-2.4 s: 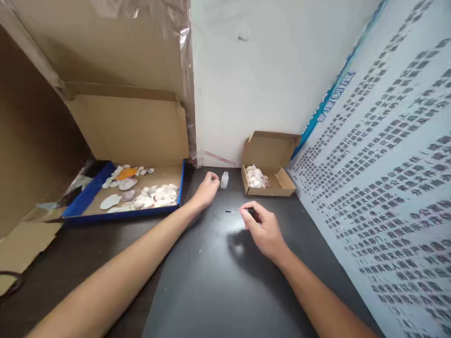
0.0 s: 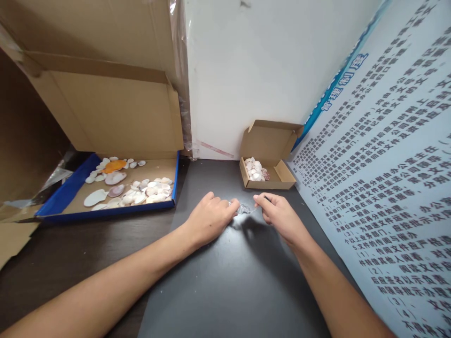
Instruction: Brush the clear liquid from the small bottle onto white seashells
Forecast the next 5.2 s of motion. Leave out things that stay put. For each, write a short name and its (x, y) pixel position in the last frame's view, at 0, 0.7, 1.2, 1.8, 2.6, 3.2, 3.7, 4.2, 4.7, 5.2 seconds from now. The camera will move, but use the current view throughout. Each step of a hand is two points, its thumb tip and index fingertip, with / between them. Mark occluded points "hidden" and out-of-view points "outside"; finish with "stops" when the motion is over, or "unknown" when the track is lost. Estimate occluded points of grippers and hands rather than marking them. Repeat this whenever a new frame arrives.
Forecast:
small translucent bottle: (238, 208) (236, 204) (222, 171) stops
small brush with black cap handle: (255, 207) (256, 201) (262, 192) (254, 195) (237, 216) (235, 219) (240, 214) (237, 216) (242, 218) (241, 220)
small white seashell: hidden hidden hidden (210, 189) (215, 216) (221, 221) (221, 217) (222, 217) (224, 224) (224, 223)
left hand: (234, 211)/(232, 209) (234, 211)/(228, 209) (224, 175)/(222, 173) (215, 193)/(216, 184) (221, 219)/(216, 214) (226, 227)/(219, 223) (225, 222)/(221, 221) (226, 224)/(220, 222) (225, 227)/(221, 230) (228, 229)/(222, 227)
right hand: (252, 195)/(258, 208) (258, 189)/(260, 200) (260, 188)/(259, 193) (256, 191)/(253, 196) (239, 209)/(243, 223) (233, 215)/(248, 229) (239, 208)/(254, 225) (236, 210)/(253, 228) (237, 209)/(255, 233) (236, 208)/(254, 235)

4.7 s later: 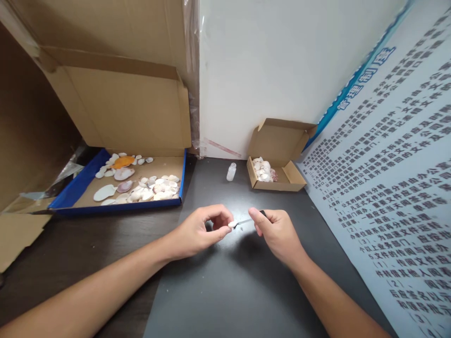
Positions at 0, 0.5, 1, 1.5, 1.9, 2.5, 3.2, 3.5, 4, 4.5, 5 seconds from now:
small white seashell: (233, 224) (233, 224) (235, 227) (233, 223) (229, 215) (229, 216) (228, 211) stops
left hand: (234, 228)/(230, 231) (237, 230)/(230, 228) (237, 234)/(232, 233) (236, 226)/(228, 229) (234, 218)/(229, 223) (234, 219)/(228, 222) (233, 217)/(225, 217) (233, 216)/(225, 216) (233, 217)/(225, 219) (229, 212)/(226, 220) (228, 212)/(226, 216)
right hand: (246, 210)/(265, 235) (246, 209)/(264, 238) (247, 206)/(265, 237) (258, 207)/(265, 224) (250, 213)/(250, 219) (247, 216)/(244, 217) (248, 216)/(244, 220) (251, 215)/(248, 218) (248, 217)/(245, 221) stops

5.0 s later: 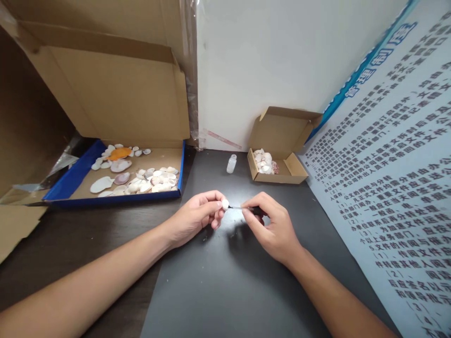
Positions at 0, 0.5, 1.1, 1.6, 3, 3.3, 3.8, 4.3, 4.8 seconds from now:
small brush with black cap handle: (246, 208) (246, 208) (245, 209) (247, 204) (246, 209) (246, 208) (252, 201) (251, 208) (248, 207)
right hand: (246, 211)/(243, 214) (246, 210)/(243, 214) (246, 212)/(243, 213) (247, 207)/(244, 209) (246, 210)/(242, 212) (247, 211)/(243, 211) (252, 205)/(250, 209) (249, 206)/(252, 215) (247, 207)/(247, 212)

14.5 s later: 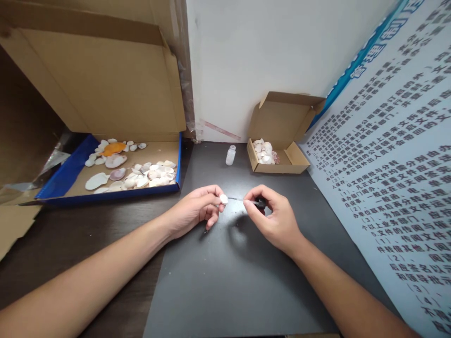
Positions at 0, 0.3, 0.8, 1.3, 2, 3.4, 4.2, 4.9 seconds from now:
small white seashell: (223, 199) (223, 199) (225, 198) (225, 197) (226, 198) (228, 202) (230, 206) (231, 208)
left hand: (226, 200)/(222, 202) (227, 201)/(222, 202) (227, 200)/(222, 203) (226, 199)/(223, 203) (228, 199)/(225, 202) (233, 206)/(225, 208) (235, 207)/(228, 211) (236, 210)/(229, 215)
right hand: (244, 202)/(245, 206) (244, 202)/(244, 207) (243, 204)/(243, 209) (241, 204)/(243, 209) (241, 202)/(241, 207) (241, 204)/(247, 210) (239, 212)/(244, 217) (243, 205)/(250, 210)

